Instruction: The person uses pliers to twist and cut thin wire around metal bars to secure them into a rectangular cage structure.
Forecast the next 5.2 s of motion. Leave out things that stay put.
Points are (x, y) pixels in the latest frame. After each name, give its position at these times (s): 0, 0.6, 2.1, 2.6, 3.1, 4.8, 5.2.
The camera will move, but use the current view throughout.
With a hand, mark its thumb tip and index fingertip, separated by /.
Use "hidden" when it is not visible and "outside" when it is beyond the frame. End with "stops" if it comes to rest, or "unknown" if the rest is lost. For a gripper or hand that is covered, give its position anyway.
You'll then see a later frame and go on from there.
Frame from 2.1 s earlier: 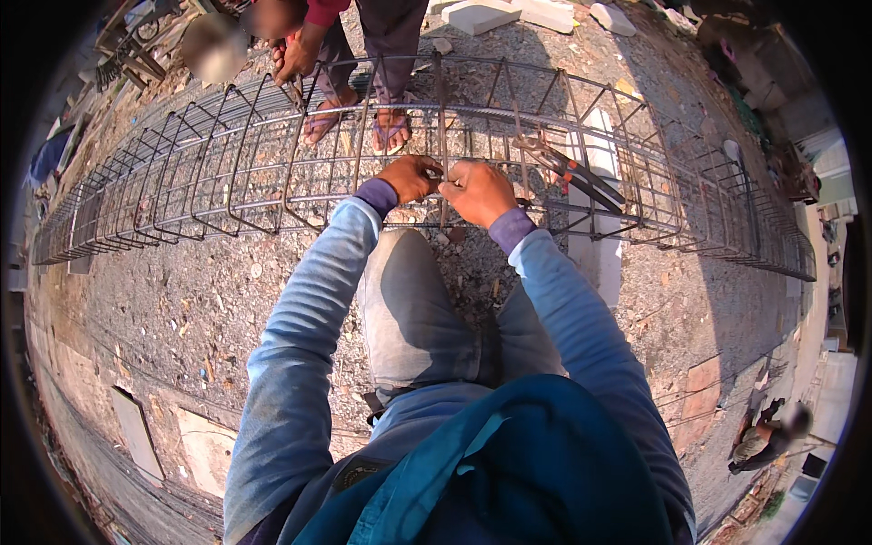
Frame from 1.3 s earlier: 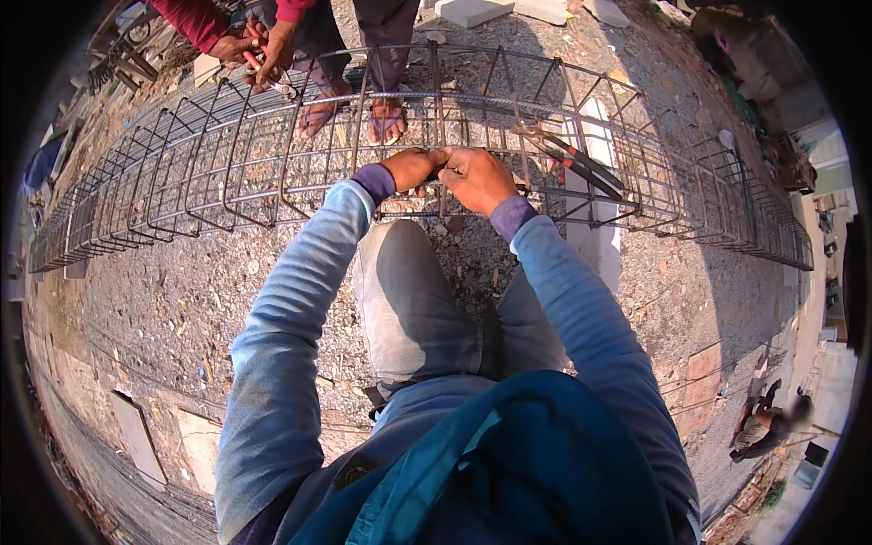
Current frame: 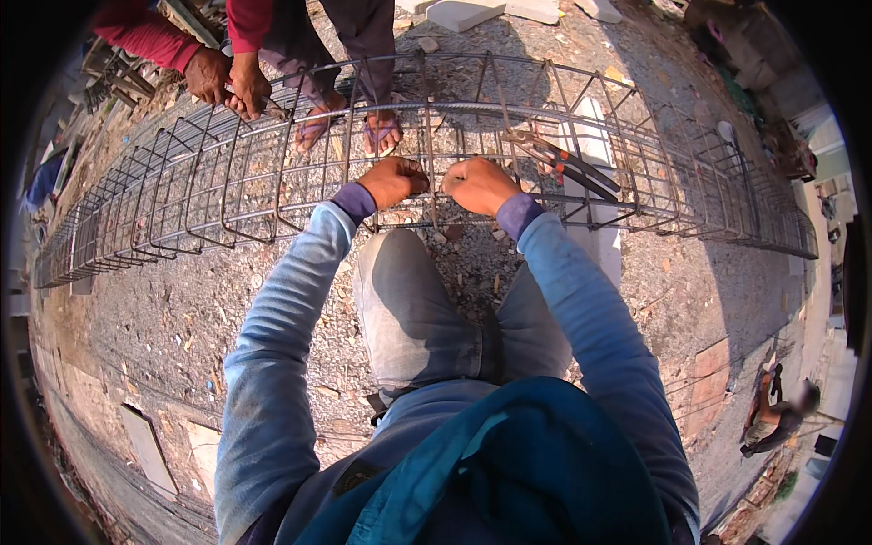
left hand: (427, 193)/(425, 190) (420, 201)/(420, 210) (405, 188)/(415, 197) (416, 192)/(421, 194) (439, 204)/(451, 224) (421, 182)/(412, 182) (424, 182)/(419, 180)
right hand: (448, 186)/(446, 186) (438, 186)/(446, 188) (439, 183)/(437, 184) (440, 182)/(442, 184) (439, 184)/(441, 183) (427, 177)/(442, 173) (434, 200)/(440, 191)

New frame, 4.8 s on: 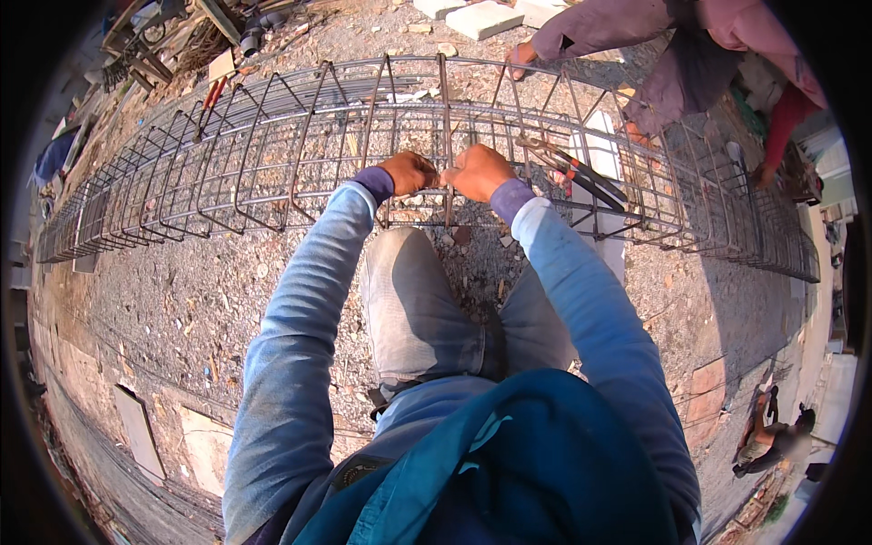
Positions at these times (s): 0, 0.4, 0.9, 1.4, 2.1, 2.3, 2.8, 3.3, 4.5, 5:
pliers with black and orange handles: (571, 169) (571, 169) (571, 169) (571, 169) (571, 169) (571, 169) (571, 169) (571, 169) (572, 174) (510, 87)
thin tie wire: (440, 181) (446, 181) (446, 185) (452, 194) (446, 217) (436, 207) (450, 210) (456, 201) stops
left hand: (438, 182)/(429, 182) (440, 182)/(436, 180) (442, 182)/(438, 185) (467, 170)/(444, 194) (456, 201)/(457, 207) (452, 205)/(453, 194) (469, 184)/(442, 208) (465, 184)/(437, 209) (466, 186)/(441, 200) (464, 186)/(435, 199)
right hand: (445, 176)/(459, 174) (450, 199)/(457, 191) (452, 197)/(458, 191) (445, 211)/(462, 196) (441, 225)/(445, 231) (428, 206)/(435, 208) (449, 225)/(442, 235) (465, 214)/(469, 200) (594, 205)/(596, 168) (522, 124)/(541, 97)

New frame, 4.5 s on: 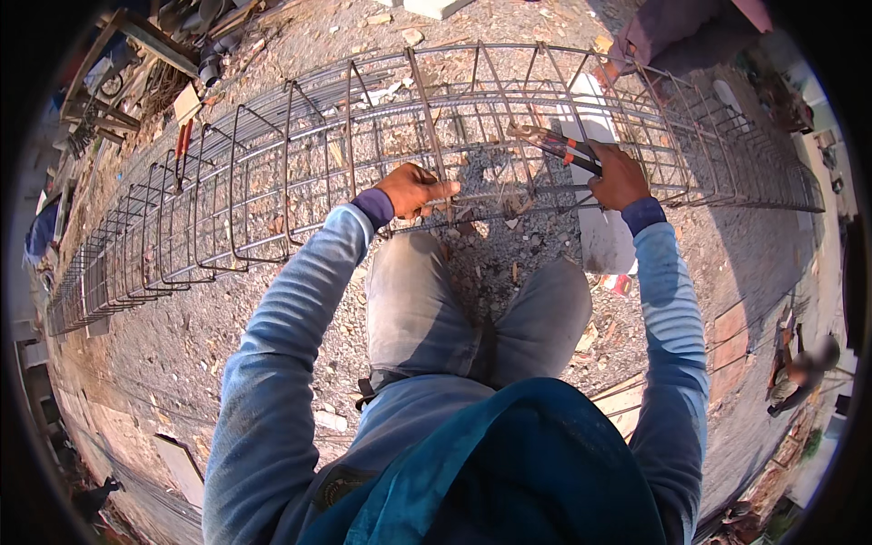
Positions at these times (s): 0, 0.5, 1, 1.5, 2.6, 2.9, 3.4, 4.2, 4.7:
pliers with black and orange handles: (568, 151) (489, 78) (541, 229) (504, 259) (466, 273) (456, 251) (453, 255) (472, 271) (491, 268)
left hand: (462, 188)/(439, 203) (460, 188)/(433, 204) (466, 190)/(432, 210) (466, 189)/(437, 206) (466, 189)/(439, 205) (461, 179)/(433, 182) (437, 211)/(476, 225) (466, 240)/(475, 243) (482, 220)/(496, 244)
right hand: (596, 179)/(592, 140) (510, 118)/(526, 83) (539, 255)/(542, 263) (513, 277)/(504, 258) (478, 287)/(466, 292) (484, 237)/(458, 243) (488, 235)/(454, 243) (471, 312)/(466, 328) (488, 329)/(520, 305)

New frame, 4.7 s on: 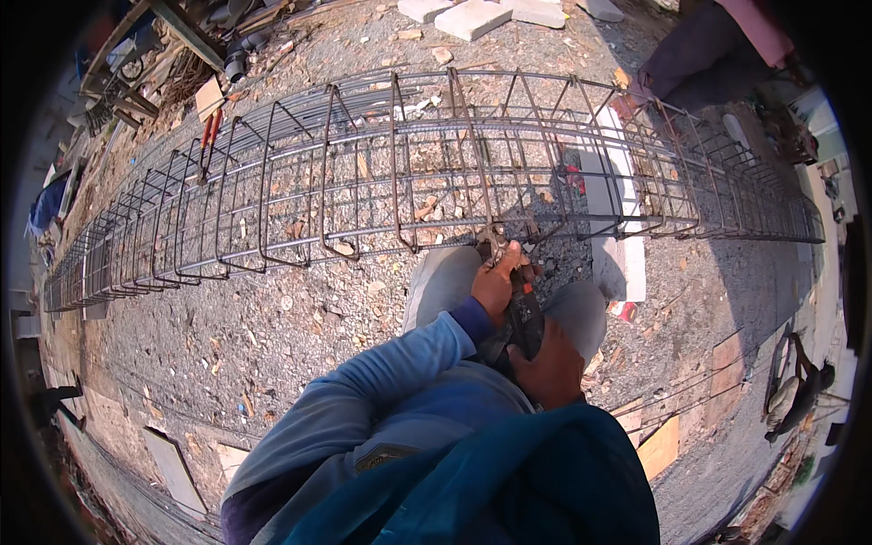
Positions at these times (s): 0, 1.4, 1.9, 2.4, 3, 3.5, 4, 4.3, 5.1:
pliers with black and orange handles: (520, 287) (498, 278) (507, 286) (519, 305) (549, 216) (442, 161) (434, 151) (461, 151) (426, 289)
thin tie wire: hidden hidden hidden hidden hidden (377, 232) (380, 230) (381, 230) (384, 199)
left hand: (514, 241)/(525, 265) (518, 249)/(522, 275) (528, 261)/(523, 280) (511, 305)/(511, 295) (401, 222)/(403, 223) (395, 230)/(386, 227) (398, 227)/(390, 222) (398, 229)/(388, 228) (375, 168)/(393, 192)
right hand: (513, 346)/(543, 324) (495, 335)/(499, 343) (503, 340)/(510, 352) (514, 340)/(522, 327) (551, 243)/(563, 204) (444, 159)/(420, 139) (477, 146)/(449, 132) (490, 172)/(471, 137) (444, 321)/(454, 301)

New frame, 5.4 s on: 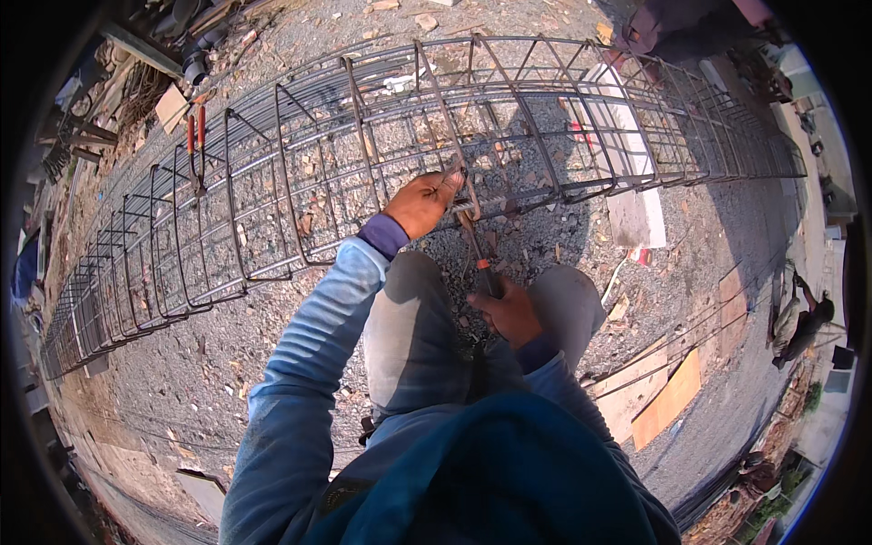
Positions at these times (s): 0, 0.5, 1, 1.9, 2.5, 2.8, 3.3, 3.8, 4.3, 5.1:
pliers with black and orange handles: (482, 262) (534, 284) (506, 159) (509, 143) stops
thin tie wire: (433, 189) (436, 206) (441, 228) (466, 305) (508, 282) (498, 301) (497, 235) (485, 200) (479, 209) (476, 224)
left hand: (460, 177)/(453, 188) (448, 173)/(444, 179) (437, 237)/(438, 229) (484, 303)/(495, 304) (505, 306)/(496, 272) (479, 293)/(463, 259) (477, 258)/(475, 264) (495, 211)/(481, 199) (481, 219)/(489, 214) (473, 232)/(483, 231)
right hand: (473, 301)/(486, 299) (524, 316)/(544, 295) (534, 181)/(525, 143) (526, 155)/(518, 125) (537, 229)/(518, 237) (516, 289)/(515, 303) (529, 230)/(522, 216) (490, 189)/(486, 188) (489, 189)/(487, 185) (497, 199)/(488, 202)

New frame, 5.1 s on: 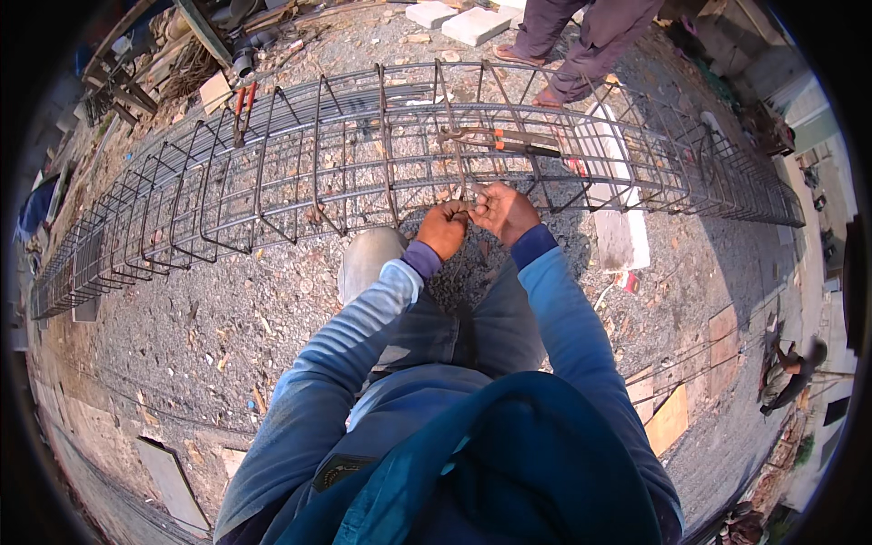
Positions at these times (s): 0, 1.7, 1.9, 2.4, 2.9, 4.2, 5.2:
thin tie wire: (467, 207) (471, 215) (476, 212) (474, 213) (465, 212) (476, 203) (456, 186)
left hand: (464, 215)/(473, 217) (458, 221)/(463, 215) (454, 222)/(460, 216) (455, 224)/(460, 218) (465, 223)/(464, 220) (478, 206)/(478, 207) (441, 179)/(439, 174)
right hand: (487, 186)/(479, 189) (561, 219)/(512, 217) (518, 234)/(505, 223) (549, 221)/(530, 224) (481, 204)/(484, 179) (474, 178)/(479, 183) (458, 193)/(465, 186)

